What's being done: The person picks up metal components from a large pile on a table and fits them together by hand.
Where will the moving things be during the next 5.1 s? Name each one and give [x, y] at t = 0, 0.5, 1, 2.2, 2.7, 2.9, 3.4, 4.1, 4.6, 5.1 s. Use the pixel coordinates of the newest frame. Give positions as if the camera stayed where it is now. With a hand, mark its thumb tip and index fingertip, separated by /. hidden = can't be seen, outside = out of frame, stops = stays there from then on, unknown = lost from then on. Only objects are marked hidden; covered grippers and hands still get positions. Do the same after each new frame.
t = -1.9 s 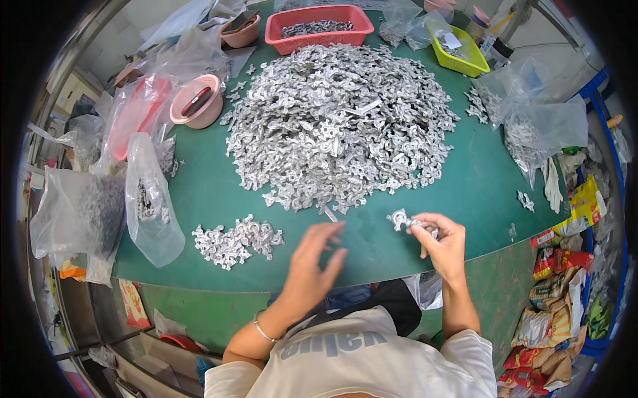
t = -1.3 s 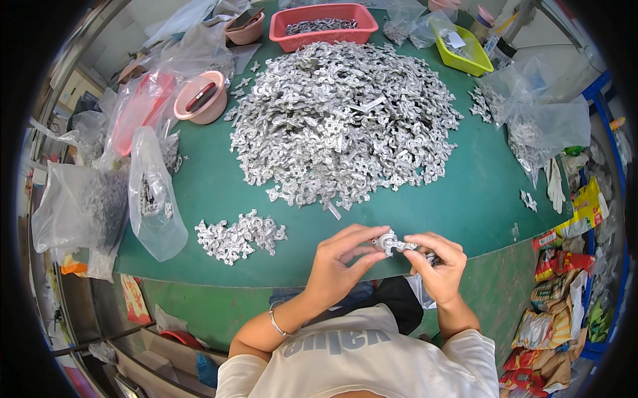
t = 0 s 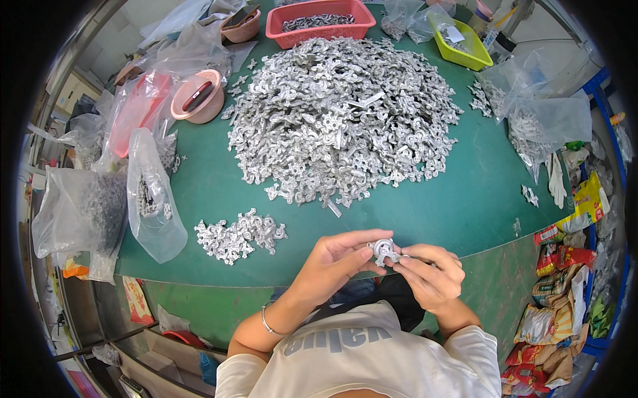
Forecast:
silver metal component: [385, 252] [391, 255] [306, 225] hidden hidden hidden hidden hidden hidden hidden
handful of metal components: [433, 241] [440, 223] [445, 208] [422, 247] [425, 258] [425, 259] [425, 261] [417, 199] hidden hidden
small pile of metal components: [239, 235] [239, 235] [239, 235] [239, 235] [239, 235] [239, 235] [239, 235] [239, 235] [223, 238] [206, 234]
left hand: [369, 247]/[388, 235] [377, 252]/[397, 238] [297, 228]/[306, 213] [371, 254]/[377, 234] [370, 260]/[376, 239] [368, 260]/[376, 239] [368, 260]/[376, 241] [266, 227]/[264, 222] [282, 232]/[279, 216] [253, 211]/[245, 195]
right hand: [395, 266]/[402, 256] [398, 271]/[409, 268] [426, 204]/[432, 188] [405, 241]/[402, 229] [403, 255]/[404, 240] [402, 257]/[403, 241] [401, 260]/[404, 245] [403, 199]/[411, 183] [406, 191]/[411, 190] [409, 191]/[412, 191]

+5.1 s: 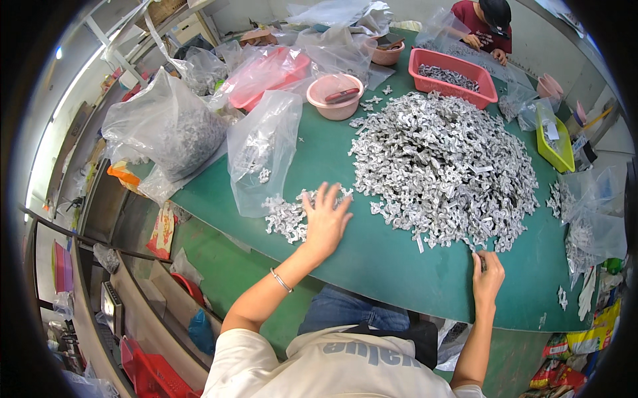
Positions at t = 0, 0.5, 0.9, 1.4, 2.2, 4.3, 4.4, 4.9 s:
small pile of metal components: [302, 213] [297, 212] [307, 209] [315, 189] stops
silver metal component: hidden [476, 250] [479, 250] [479, 257] [443, 282] [451, 295] stops
left hand: [348, 214]/[349, 198] [342, 211]/[333, 190] [316, 229]/[274, 208] [314, 197]/[277, 178] [422, 285]/[431, 274] [430, 293]/[434, 301] [431, 292]/[434, 302] [433, 283]/[437, 305]
right hand: [479, 255]/[481, 255] [483, 254]/[483, 256] [487, 252]/[483, 259] [490, 257]/[485, 262] [458, 279]/[451, 287] [468, 283]/[457, 286] [469, 283]/[458, 287] [467, 278]/[462, 293]

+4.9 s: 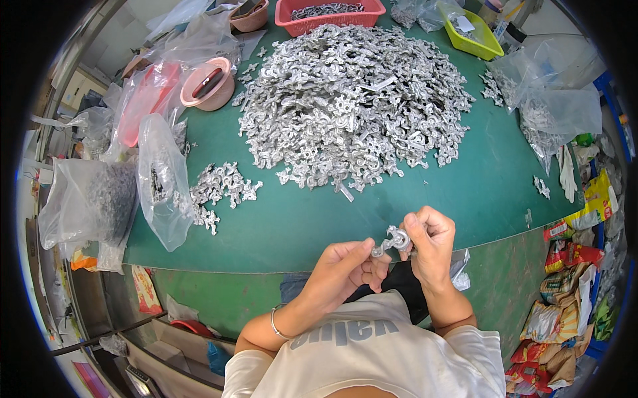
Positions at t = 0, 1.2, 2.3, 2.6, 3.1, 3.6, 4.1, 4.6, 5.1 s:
handful of metal components: hidden [413, 253] [412, 255] [418, 229] [424, 225] [494, 274] hidden hidden hidden
silver metal component: [394, 241] [400, 239] [400, 239] [419, 214] [423, 217] [494, 272] hidden hidden hidden
silver metal component: hidden hidden hidden hidden hidden hidden hidden [362, 198] [385, 233]
left hand: [366, 237]/[384, 260] [377, 259]/[383, 245] [379, 263]/[386, 248] [381, 251]/[387, 233] [361, 167]/[366, 149] [358, 165]/[359, 151] [338, 164]/[340, 157] [336, 200]/[341, 194] [359, 244]/[365, 238]
right hand: [407, 217]/[410, 235] [418, 225]/[398, 223] [417, 231]/[399, 222] [433, 202]/[422, 205] [432, 195]/[418, 189] [501, 262]/[492, 266] [479, 264]/[483, 261] [389, 217]/[387, 191] [401, 218]/[396, 225]

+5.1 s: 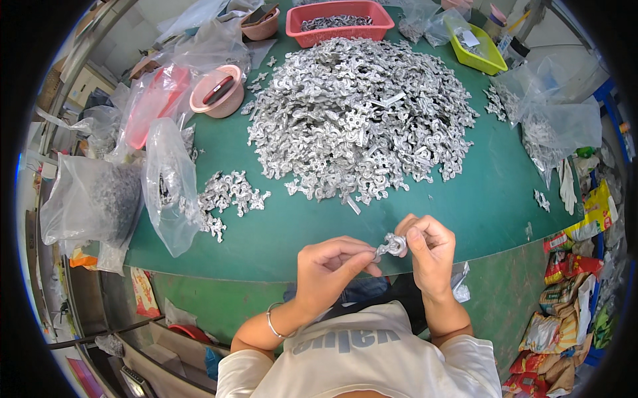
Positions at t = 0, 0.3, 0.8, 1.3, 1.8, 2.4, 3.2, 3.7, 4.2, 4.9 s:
silver metal component: [392, 246] [396, 251] [399, 255] [405, 266] [411, 270] [456, 284] [454, 283] [236, 208] hidden hidden
left hand: [367, 256]/[372, 250] [367, 257]/[373, 260] [372, 265]/[380, 265] [387, 289]/[390, 281] [397, 291]/[401, 265] [437, 309]/[452, 271] [436, 308]/[452, 268] [252, 214]/[239, 199] [283, 224]/[265, 203] [359, 244]/[360, 229]
right hand: [408, 231]/[403, 238] [410, 232]/[407, 244] [414, 231]/[409, 246] [412, 238]/[409, 253] [417, 241]/[417, 259] [467, 253]/[464, 271] [469, 255]/[462, 271] [400, 207]/[405, 193] [388, 181]/[393, 166] [385, 228]/[384, 215]

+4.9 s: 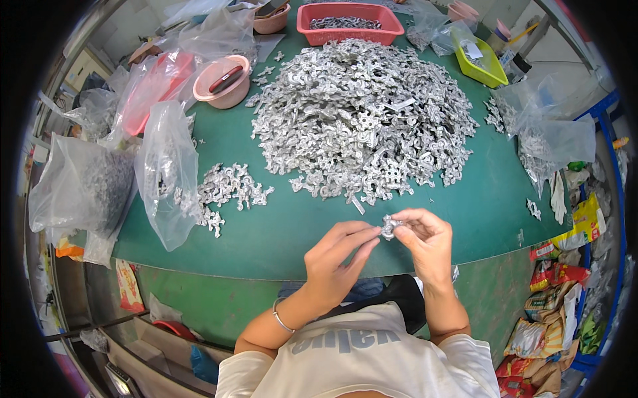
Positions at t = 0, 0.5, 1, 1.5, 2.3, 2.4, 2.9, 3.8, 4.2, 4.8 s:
silver metal component: [390, 227] [391, 240] hidden hidden hidden hidden hidden hidden hidden hidden
silver metal component: hidden hidden hidden [406, 188] [386, 227] [386, 230] [389, 237] [411, 255] [412, 259] [417, 263]
left hand: [370, 243]/[374, 228] [374, 254]/[373, 237] [244, 204]/[238, 193] [308, 218]/[302, 199] [369, 239]/[371, 217] [368, 238]/[370, 221] [372, 238]/[373, 238] [393, 234]/[397, 244] [398, 234]/[401, 246] [410, 235]/[405, 251]
right hand: [396, 228]/[395, 215] [406, 236]/[400, 223] [402, 183]/[406, 166] [402, 196]/[409, 185] [409, 225]/[400, 218] [410, 227]/[402, 218] [410, 238]/[406, 235] [416, 274]/[425, 262] [411, 285]/[425, 267] [412, 292]/[427, 271]

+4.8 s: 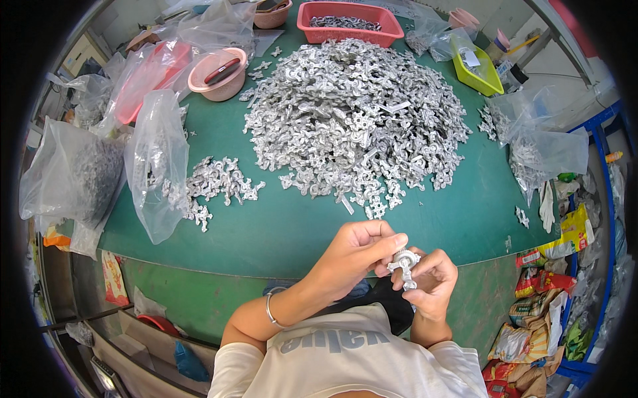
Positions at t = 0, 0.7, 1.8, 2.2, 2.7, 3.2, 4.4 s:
silver metal component: [406, 265] [416, 269] [421, 271] [420, 272] [415, 288] [421, 255] [432, 280]
left hand: [400, 237]/[394, 252] [415, 237]/[401, 258] [429, 240]/[414, 259] [428, 242]/[416, 259] [430, 260]/[422, 269] [411, 262]/[416, 226] [422, 305]/[421, 279]
right hand: [400, 294]/[415, 273] [409, 303]/[421, 277] [408, 300]/[426, 281] [406, 299]/[424, 280] [428, 271]/[420, 273] [434, 263]/[423, 243] [451, 258]/[435, 260]

